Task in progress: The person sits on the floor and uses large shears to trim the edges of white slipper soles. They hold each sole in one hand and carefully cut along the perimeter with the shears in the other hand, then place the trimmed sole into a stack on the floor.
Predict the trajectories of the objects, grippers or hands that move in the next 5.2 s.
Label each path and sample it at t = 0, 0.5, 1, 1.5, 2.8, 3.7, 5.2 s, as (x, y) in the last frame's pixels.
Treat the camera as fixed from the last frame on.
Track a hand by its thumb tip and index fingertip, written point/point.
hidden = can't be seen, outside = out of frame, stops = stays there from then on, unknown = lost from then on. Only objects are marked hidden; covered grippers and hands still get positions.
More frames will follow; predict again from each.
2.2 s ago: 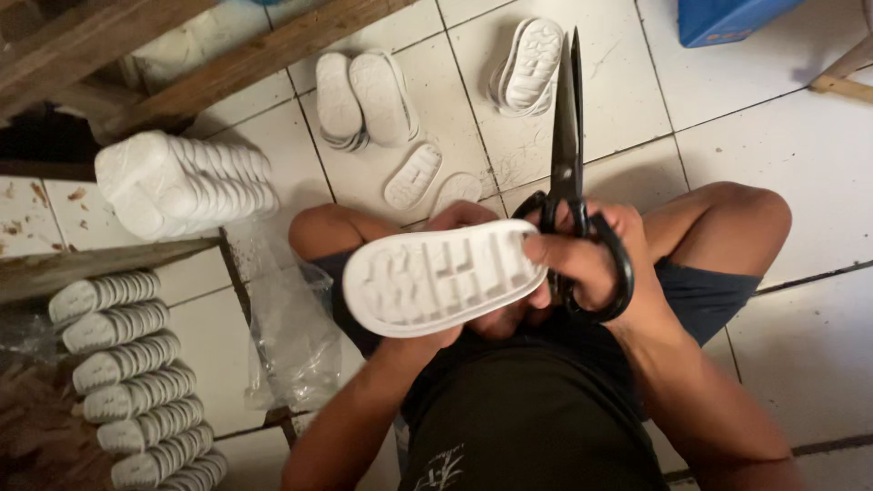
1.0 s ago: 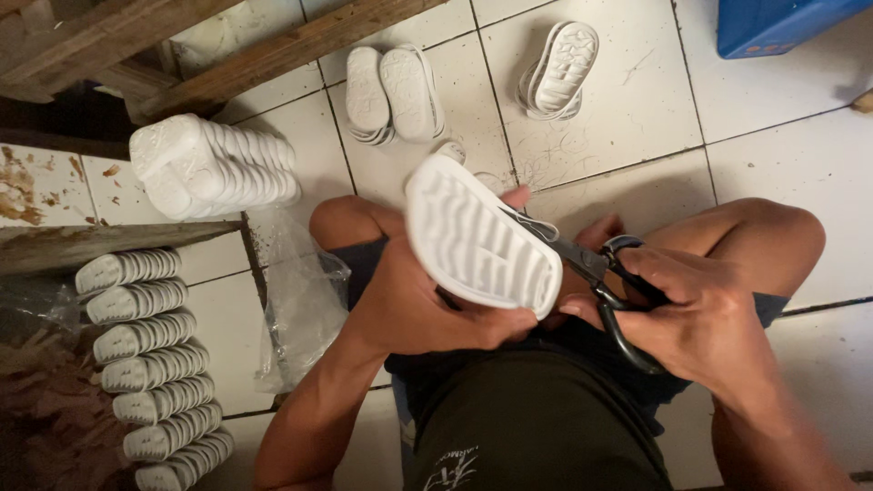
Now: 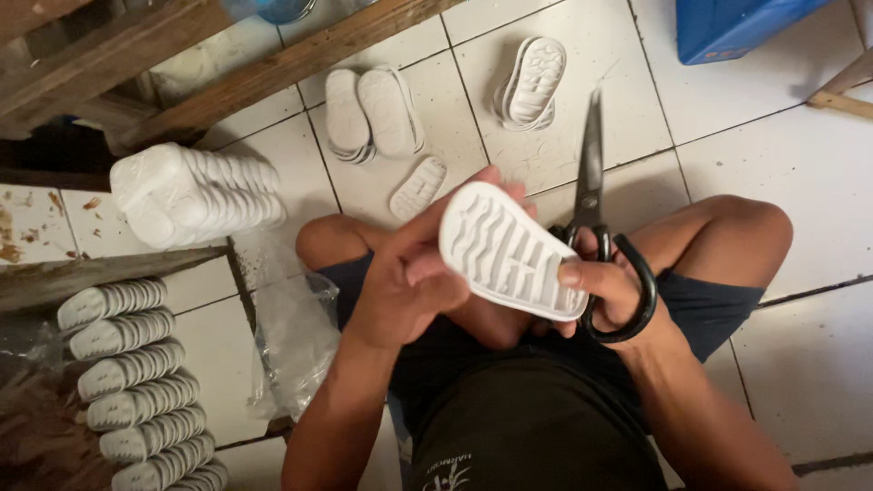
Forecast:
large black shears: (589, 218) (569, 250) (566, 253) (559, 256) (586, 240) (568, 254) (596, 201)
white slipper sole: (510, 254) (485, 259) (490, 271) (498, 274) (470, 297) (433, 276) (533, 186)
left hand: (472, 286)/(487, 180) (465, 271)/(460, 180) (471, 279)/(460, 188) (466, 269)/(464, 194) (488, 212)/(547, 276) (499, 313)/(451, 205) (482, 188)/(499, 186)
right hand: (568, 272)/(578, 264) (583, 279)/(599, 234) (582, 279)/(597, 239) (579, 278)/(592, 246) (555, 288)/(552, 259) (556, 306)/(590, 240) (559, 219)/(561, 226)

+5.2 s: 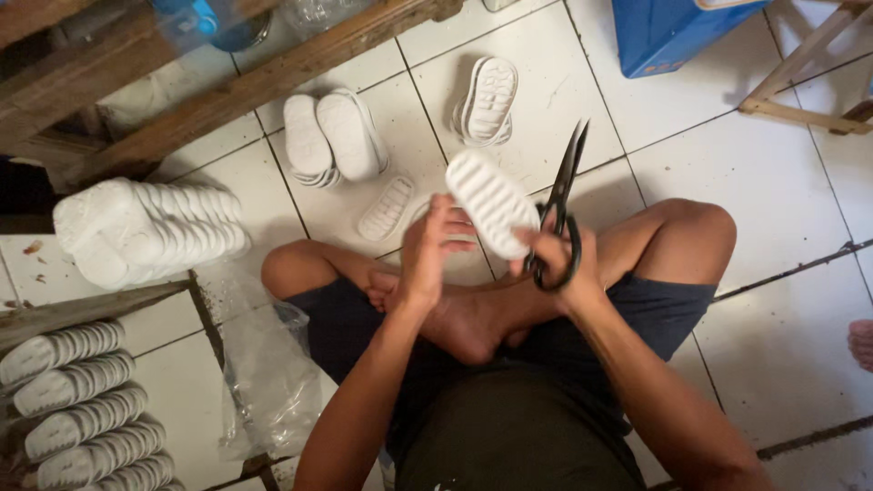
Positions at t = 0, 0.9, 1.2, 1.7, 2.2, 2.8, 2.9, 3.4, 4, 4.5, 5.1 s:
large black shears: (558, 211) (515, 251) (501, 245) (520, 260) (510, 250) (511, 240) (510, 240) (518, 247) (539, 255) (523, 256) (545, 260)
white slipper sole: (492, 203) (486, 99) stops
white slipper sole: (420, 221) (388, 190) (428, 218) (410, 221) (433, 238) (447, 276) (443, 286) (440, 314) (413, 319) (445, 297) (425, 304)
left hand: (448, 205)/(465, 202) (350, 185)/(343, 141) (391, 200)/(391, 160) (372, 216)/(353, 152) (405, 239)/(381, 169) (411, 262)/(417, 202) (404, 261)/(422, 207) (395, 248)/(457, 258) (405, 227)/(469, 265) (410, 233)/(470, 249) (440, 209)/(522, 271)
right hand: (524, 231)/(527, 238) (511, 270)/(522, 277) (492, 260)/(497, 269) (519, 302)/(537, 264) (519, 284)/(534, 252) (532, 266)/(538, 233) (529, 268)/(538, 239) (522, 280)/(536, 263) (536, 289)/(554, 265) (502, 305)/(516, 256) (520, 296)/(538, 277)

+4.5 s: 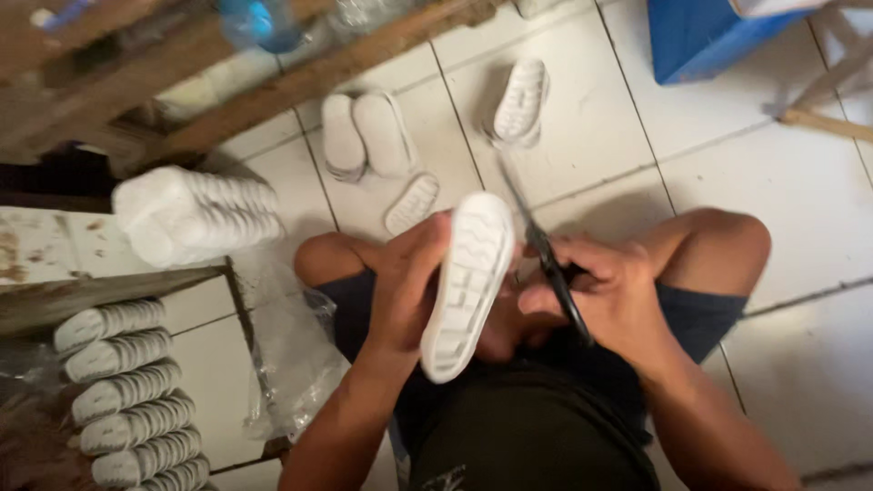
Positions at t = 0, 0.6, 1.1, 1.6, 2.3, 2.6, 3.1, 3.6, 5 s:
large black shears: (546, 254) (567, 259) (554, 257) (580, 262) (566, 269) (554, 273) (577, 235) (554, 250) (553, 249)
white slipper sole: (468, 286) (448, 292) (407, 257) (399, 288) (419, 257) (450, 258) (470, 290) (472, 249) (428, 329)
left hand: (437, 223)/(494, 242) (468, 202)/(543, 264) (474, 295)/(435, 197) (483, 320)/(430, 211) (475, 319)/(436, 215) (482, 329)/(478, 233) (490, 375)/(517, 272) (428, 235)/(423, 169) (467, 229)/(508, 271)
right hand: (522, 300)/(538, 254) (541, 293)/(560, 276) (537, 298)/(542, 289) (576, 303)/(600, 264) (563, 309)/(590, 288) (563, 304)/(583, 268) (554, 273)/(546, 252) (544, 289)/(552, 278) (529, 288)/(526, 260)

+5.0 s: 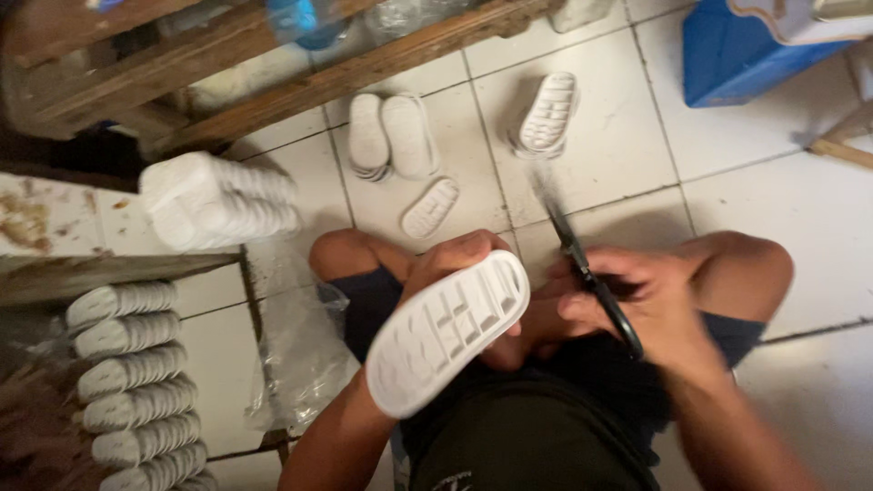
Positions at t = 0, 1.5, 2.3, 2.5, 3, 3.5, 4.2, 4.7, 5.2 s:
large black shears: (578, 262) (623, 266) (583, 174) (554, 217) (574, 225) (566, 278) (552, 262) (560, 268) (573, 263)
white slipper sole: (447, 331) (471, 271) (548, 112) stops
white slipper sole: (430, 207) (430, 207) (430, 207) (446, 182) (537, 187) (469, 212) (508, 250) (479, 260) (490, 296)
left hand: (494, 235)/(530, 280) (503, 334)/(518, 248) (478, 218)/(459, 186) (454, 205)/(440, 174) (489, 221)/(486, 173) (425, 211)/(414, 146) (475, 248)/(461, 188) (460, 242)/(461, 190) (460, 252)/(493, 240)
right hand: (551, 299)/(549, 271) (594, 295)/(605, 267) (557, 179)/(553, 193) (531, 226)/(531, 230) (549, 252)/(548, 257) (563, 320)/(583, 278) (560, 294)/(577, 264) (566, 297)/(589, 261) (584, 292)/(611, 269)

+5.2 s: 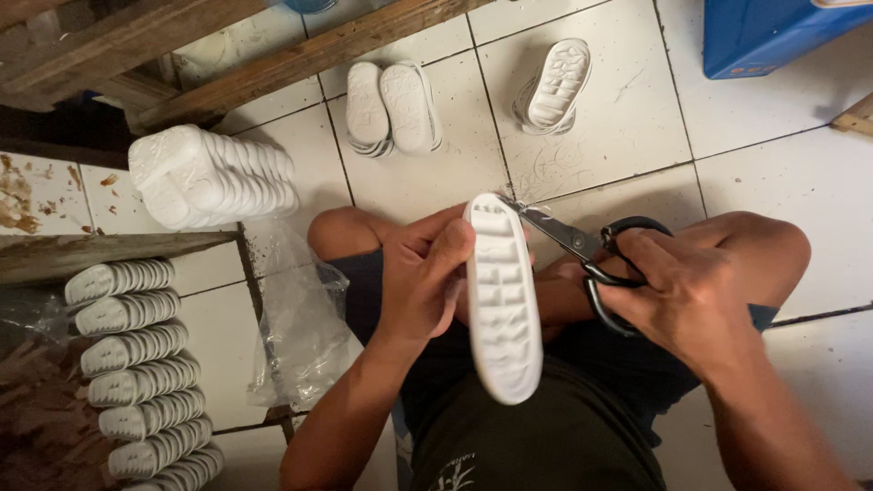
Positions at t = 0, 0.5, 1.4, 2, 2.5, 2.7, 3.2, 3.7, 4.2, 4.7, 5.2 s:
large black shears: (581, 245) (598, 196) (597, 267) (561, 261) (589, 236) (603, 225) (585, 259) (578, 263) (586, 266) (582, 264) (602, 251)
white slipper sole: (502, 297) (486, 263) (444, 226) (480, 249) (488, 273) (524, 246) (512, 259) (523, 276) (504, 321) (478, 317) (462, 291)
left hand: (463, 235)/(498, 221) (531, 287)/(543, 236) (495, 295)/(448, 177) (485, 336)/(508, 250) (497, 358)/(530, 262) (497, 302)/(524, 187) (484, 262)/(477, 170) (491, 278)/(484, 196) (470, 258)/(509, 244) (461, 226)/(506, 282) (505, 205)/(547, 286)
right hand: (591, 275)/(620, 252) (556, 248)/(553, 252) (602, 306)/(627, 274) (568, 288)/(590, 254) (566, 276)/(558, 250) (578, 277)/(576, 275) (600, 285)/(618, 246) (591, 288)/(605, 258) (588, 289)/(619, 262) (579, 296)/(601, 280) (581, 286)/(585, 253)

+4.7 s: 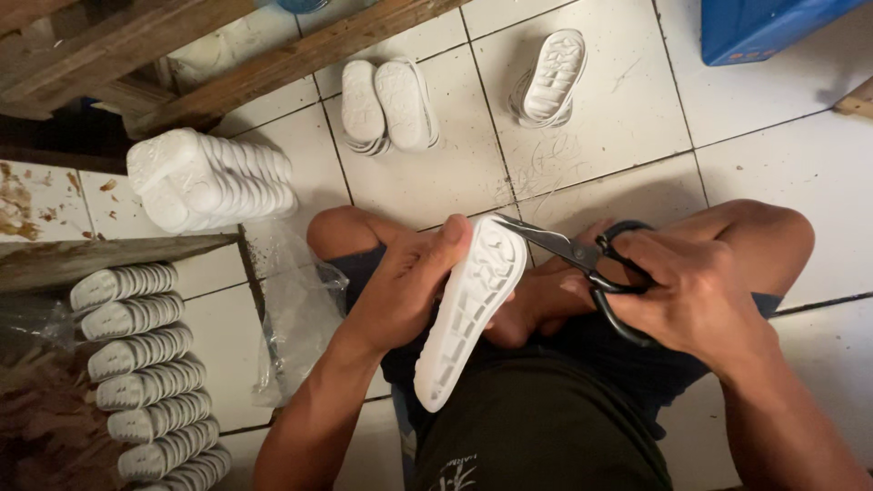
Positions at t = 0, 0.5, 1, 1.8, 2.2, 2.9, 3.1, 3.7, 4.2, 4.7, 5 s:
large black shears: (580, 256) (599, 243) (585, 248) (591, 258) (574, 252) (603, 216) (624, 171) (627, 131) stops
white slipper sole: (471, 311) (454, 289) (440, 214) (472, 237) (500, 263) (517, 134) (549, 84) (551, 104) hidden hidden hidden
small stack of white soles: (547, 87) (547, 87) (547, 87) (547, 87) (547, 87) (547, 87) (547, 87) (550, 89) (527, 58) (520, 57) (513, 69)
left hand: (457, 221)/(505, 276) (502, 199)/(546, 280) (498, 254)/(458, 164) (501, 298)/(498, 213) (510, 324)/(525, 251) (530, 119)/(533, 113) (563, 58)/(522, 31) (562, 78)/(535, 73) (525, 101)/(492, 67) (550, 109)/(499, 30) (546, 123)/(494, 43)
right hand: (579, 289)/(600, 272) (581, 279)/(584, 246) (567, 284)/(576, 272) (591, 302)/(624, 288) (580, 275)/(593, 253) (583, 229)/(590, 243) (599, 182)/(624, 198) (570, 60)/(567, 72) (515, 101)/outside (502, 111)/(545, 1) (490, 109)/(515, 16)

